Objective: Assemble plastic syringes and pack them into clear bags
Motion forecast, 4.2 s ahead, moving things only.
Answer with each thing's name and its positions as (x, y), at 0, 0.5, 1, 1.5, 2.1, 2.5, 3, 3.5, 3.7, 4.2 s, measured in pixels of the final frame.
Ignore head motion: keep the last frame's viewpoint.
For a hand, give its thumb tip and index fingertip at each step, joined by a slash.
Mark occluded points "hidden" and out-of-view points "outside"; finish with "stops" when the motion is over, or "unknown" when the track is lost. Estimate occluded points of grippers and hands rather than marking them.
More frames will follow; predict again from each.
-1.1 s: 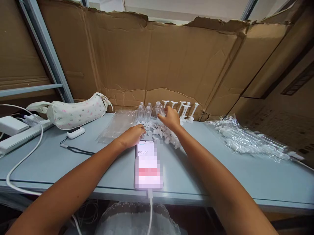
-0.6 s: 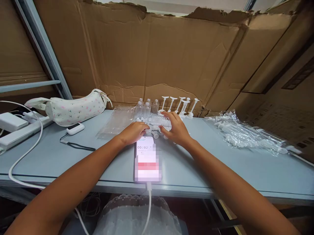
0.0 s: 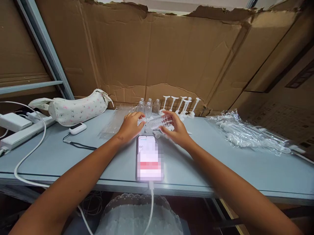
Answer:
small white syringe tip cap: (143, 120) (146, 119) (146, 120) (144, 119) (147, 118) (149, 121) stops
left hand: (144, 122)/(145, 119) (150, 122)/(150, 119) (151, 118)/(149, 119) (150, 120)/(148, 117) (152, 122)/(150, 108) (151, 116)/(148, 125) (152, 124)/(151, 120) (154, 123)/(151, 115) (150, 115)/(150, 124) (149, 124)/(150, 121)
right hand: (160, 127)/(162, 113) (166, 118)/(170, 111) (163, 125)/(167, 116) (161, 127)/(161, 117) (166, 115)/(164, 123) (164, 116)/(162, 124) (166, 116)/(165, 122) stops

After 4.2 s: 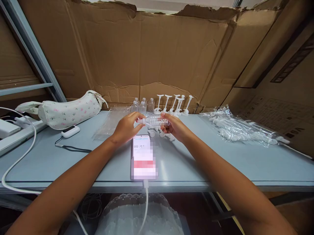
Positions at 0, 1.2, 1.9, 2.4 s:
right hand: (160, 113)/(159, 119) (156, 120)/(160, 120) (153, 127)/(155, 120) (158, 114)/(158, 123)

